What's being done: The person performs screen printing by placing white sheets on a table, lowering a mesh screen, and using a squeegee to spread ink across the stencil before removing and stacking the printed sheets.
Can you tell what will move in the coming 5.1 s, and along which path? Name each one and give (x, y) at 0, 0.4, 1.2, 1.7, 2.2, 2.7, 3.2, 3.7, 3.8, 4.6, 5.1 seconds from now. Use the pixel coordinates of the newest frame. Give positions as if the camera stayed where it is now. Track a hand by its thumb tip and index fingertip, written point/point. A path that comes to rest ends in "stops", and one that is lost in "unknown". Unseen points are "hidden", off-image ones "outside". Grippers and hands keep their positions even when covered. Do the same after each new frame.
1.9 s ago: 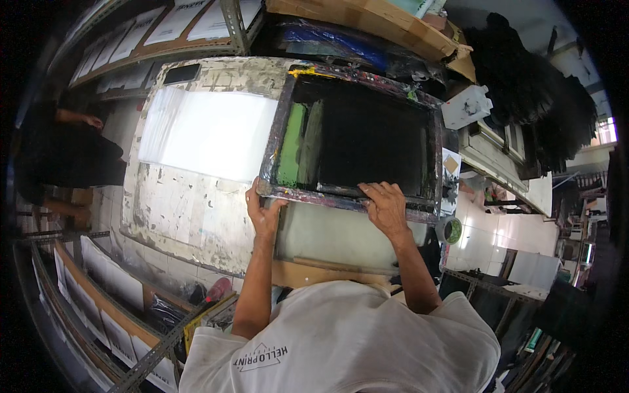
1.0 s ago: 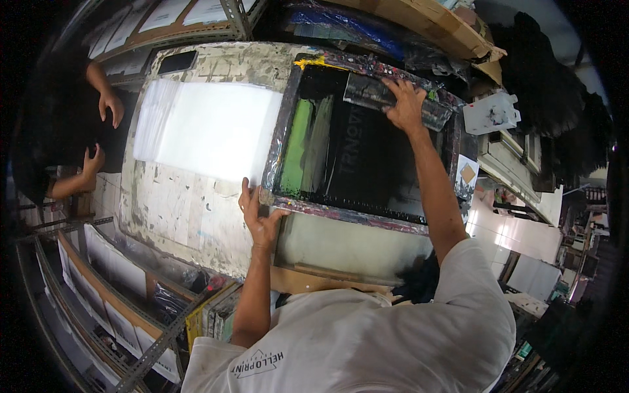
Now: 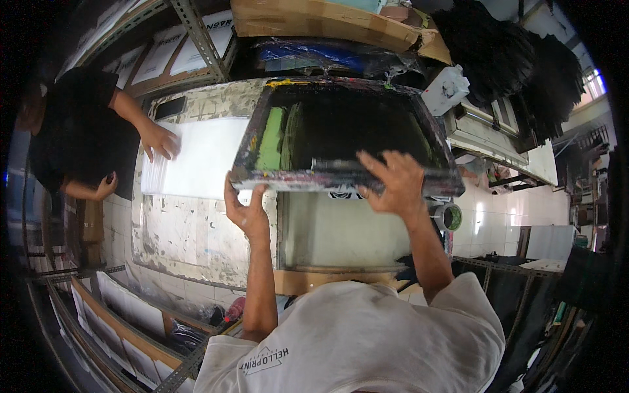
ink-stained mesh screen frame: (346, 135) (344, 90) (339, 70) (331, 67) (329, 67) (342, 69) (349, 68) (346, 71) (346, 75) (337, 148) (332, 147)
black inky squeegee: (371, 170) (384, 66) (379, 45) (375, 44) (376, 40) (383, 42) (377, 45) (374, 48) (378, 52) (360, 187) (356, 103)
white sheet: hidden (359, 149) (290, 170) (72, 253) (72, 253) (72, 253) hidden hidden hidden hidden hidden
white sheet: (201, 157) (201, 157) (201, 157) (201, 157) (226, 154) (327, 143) (353, 149) stops
left hand: (263, 184)/(230, 171) (294, 181)/(284, 180) (222, 194)/(222, 195) (246, 186)/(235, 177) (265, 177)/(263, 172) (347, 168)/(346, 145) (374, 179)/(376, 158) (374, 182)/(376, 159) (368, 172)/(366, 146) (283, 218)/(253, 199) (285, 220)/(253, 200)
right hand: (362, 189)/(359, 155) (362, 79)/(368, 48) (372, 57)/(383, 32) (376, 58)/(386, 33) (380, 55)/(392, 29) (366, 49)/(376, 25) (368, 48)/(379, 28) (369, 50)/(380, 28) (367, 59)/(377, 32) (356, 194)/(344, 171) (352, 109)/(343, 85)

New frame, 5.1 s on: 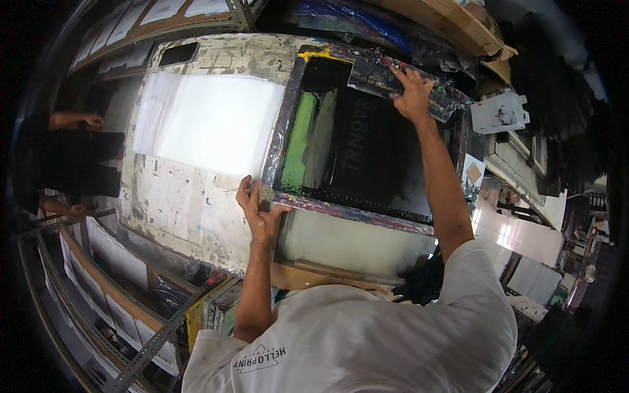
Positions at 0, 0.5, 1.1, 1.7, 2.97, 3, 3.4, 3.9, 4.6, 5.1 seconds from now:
ink-stained mesh screen frame: (364, 136) (368, 134) (401, 129) (447, 78) (393, 43) (396, 44) (402, 43) (415, 52) (439, 73) (439, 76)
black inky squeegee: (401, 90) (405, 103) (435, 151) (486, 59) (466, 25) (469, 26) (469, 26) (482, 40) hidden hidden
white sheet: (388, 147) (388, 147) (388, 147) (398, 150) (124, 210) (124, 210) (124, 210) (124, 210) hidden hidden
white sheet: (216, 123) (216, 123) (216, 123) (216, 123) (215, 125) (216, 124) (217, 127) (323, 127) (397, 150) (418, 174)
left hand: (293, 207)/(260, 179) (287, 204)/(260, 179) (269, 148)/(223, 126) (332, 163)/(326, 163) (248, 160)/(243, 153) (247, 159)/(242, 152) (239, 146)/(235, 145) (336, 167)/(336, 148) (398, 191)/(407, 180) (401, 189)/(409, 162)
right hand: (394, 95)/(391, 66) (395, 107)/(386, 89) (416, 177)/(436, 129) (468, 57)/(484, 29) (467, 54)/(488, 28) (467, 53)/(491, 28) (472, 51)/(489, 25) (472, 48)/(492, 26) (467, 40)/(481, 25) (471, 59)/(482, 38)

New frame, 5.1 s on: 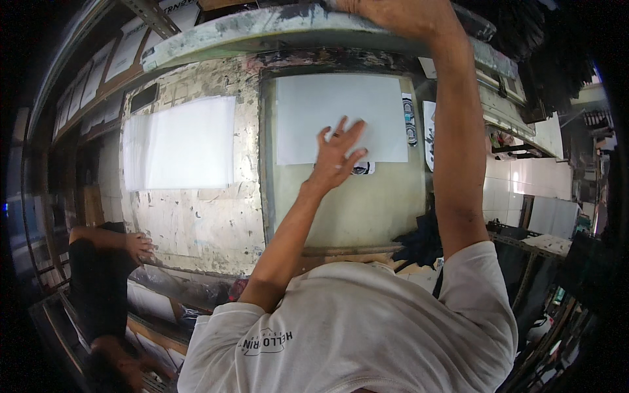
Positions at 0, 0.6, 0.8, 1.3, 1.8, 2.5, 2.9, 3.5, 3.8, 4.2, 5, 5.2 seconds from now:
ink-stained mesh screen frame: (319, 32) (322, 118) (322, 117) (317, 113) (324, 116) (343, 77) (349, 36) (323, 25) (282, 27) (280, 25) (292, 20) (306, 20)
black inky squeegee: hidden (347, 159) (348, 159) (340, 58) (343, 76) (359, 50) outside outside outside outside hidden hidden
white sheet: (341, 118) (341, 118) (341, 118) (341, 118) (341, 118) (341, 118) (346, 119) (277, 124) (200, 156) stops
white sheet: (187, 144) (187, 144) (187, 144) (187, 144) (187, 144) (187, 144) (187, 144) (187, 144) (185, 145) (183, 146) (285, 123) (311, 112)
left hand: (363, 153)/(362, 125) (263, 196)/(233, 179) (267, 197)/(236, 183) (270, 201)/(237, 186) (264, 199)/(237, 185) (229, 140)/(212, 130) (289, 159)/(282, 159) (207, 165)/(207, 168) (153, 207)/(149, 212) (221, 172)/(213, 169) (309, 150)/(306, 131) (344, 140)/(345, 120)
right hand: (333, 3)/outside (339, 157)/(330, 138) (344, 171)/(332, 144) (334, 68)/(322, 44) (336, 83)/(322, 69) (336, 78)/(334, 30) outside outside outside outside outside outside

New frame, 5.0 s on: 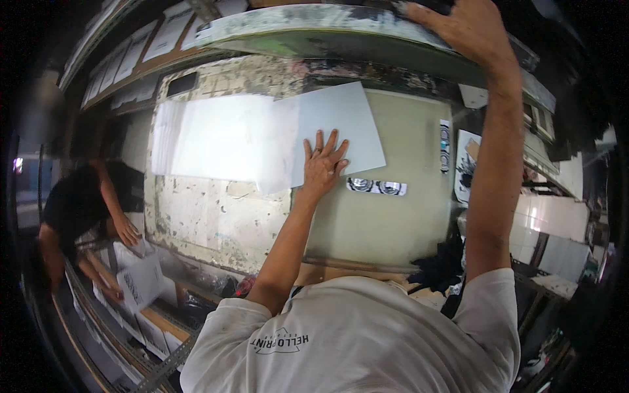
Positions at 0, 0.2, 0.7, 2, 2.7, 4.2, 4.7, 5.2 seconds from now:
ink-stained mesh screen frame: (354, 34) (367, 38) (380, 43) (361, 131) (355, 128) (387, 47) (344, 31) (340, 34)
black inky squeegee: hidden hidden hidden (380, 167) (381, 72) hidden (412, 2) outside
white sheet: (324, 133) (352, 125) (379, 136) hidden hidden (384, 135) (262, 140) (133, 231)
left hand: (344, 163)/(343, 143) (379, 158)/(382, 138) (406, 174)/(411, 155) (297, 204)/(267, 184) (296, 207)/(266, 187) (316, 162)/(313, 162) (204, 190)/(202, 190) (250, 171)/(242, 166)
right hand: (396, 9)/outside (395, 7)/outside (396, 7)/outside (377, 179)/(367, 149) (375, 72)/(364, 56) (393, 12)/outside (404, 15)/outside (414, 13)/outside

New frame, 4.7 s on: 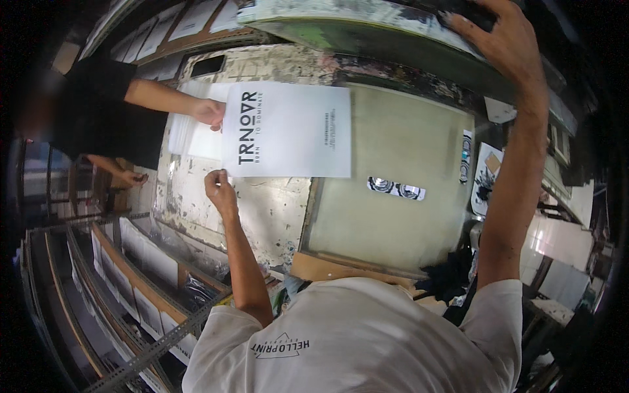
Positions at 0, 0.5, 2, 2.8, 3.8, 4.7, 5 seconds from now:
ink-stained mesh screen frame: (388, 29) (381, 33) (421, 44) (398, 119) (381, 131) (398, 125) (407, 86)
black inky squeegee: (457, 12) (440, 4) hidden (419, 139) (412, 78) (417, 173) (449, 75)
white sheet: (287, 130) (144, 206) hidden hidden hidden hidden hidden
white sheet: (200, 138) (243, 125) (402, 139) (381, 175) stops
left hand: (222, 173)/(220, 172) (271, 159)/(264, 153) (429, 182)/(435, 162) (299, 145)/(270, 123) (317, 200)/(287, 178) (296, 167)/(259, 145) (319, 134)/(298, 123)
right hand: (448, 23)/outside (455, 23)/outside (440, 5)/outside (423, 153)/(430, 118) (406, 85)/(400, 60) (406, 187)/(407, 154) (430, 98)/(438, 50)

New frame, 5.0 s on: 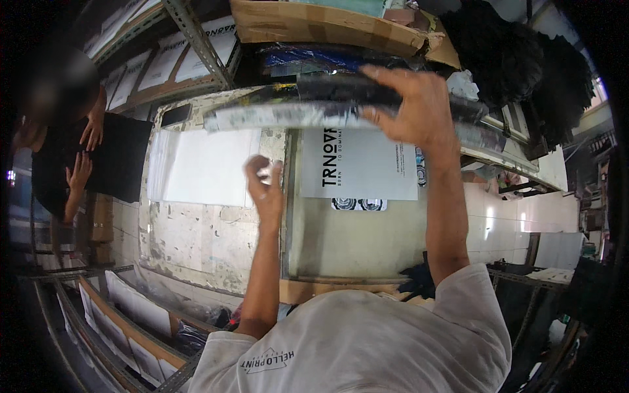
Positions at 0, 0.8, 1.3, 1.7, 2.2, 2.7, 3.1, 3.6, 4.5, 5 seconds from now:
ink-stained mesh screen frame: (344, 110) (334, 70) (326, 67) (325, 65) (326, 66) (343, 71) (349, 70) (345, 72) (339, 110) (342, 153)
black inky squeegee: (378, 92) (373, 40) (365, 42) (364, 39) (362, 37) (371, 36) (369, 40) (369, 40) (375, 88) (362, 195)
white sheet: (359, 165) (316, 149) (211, 192) (119, 250) (119, 250) hidden hidden hidden hidden hidden
white sheet: (206, 167) (206, 167) (206, 167) (206, 168) (247, 160) (345, 147) (359, 157) (358, 158) (358, 163) hidden
left hand: (281, 167)/(261, 159) (255, 187)/(253, 189) (185, 216)/(175, 219) (242, 195)/(237, 193) (283, 185)/(273, 170) (362, 178)/(366, 162) (376, 193)/(382, 176) (377, 195)/(382, 178) (318, 165)/(284, 141) (285, 224)/(258, 205)
right hand: (365, 116)/(366, 73) (372, 53)/(382, 27) (376, 54)/(385, 27) (372, 52)/(380, 26) (372, 50)/(385, 24) (362, 43)/(374, 23) (367, 44)/(373, 25) (364, 48)/(370, 28) (369, 104)/(373, 71) (354, 199)/(347, 177)

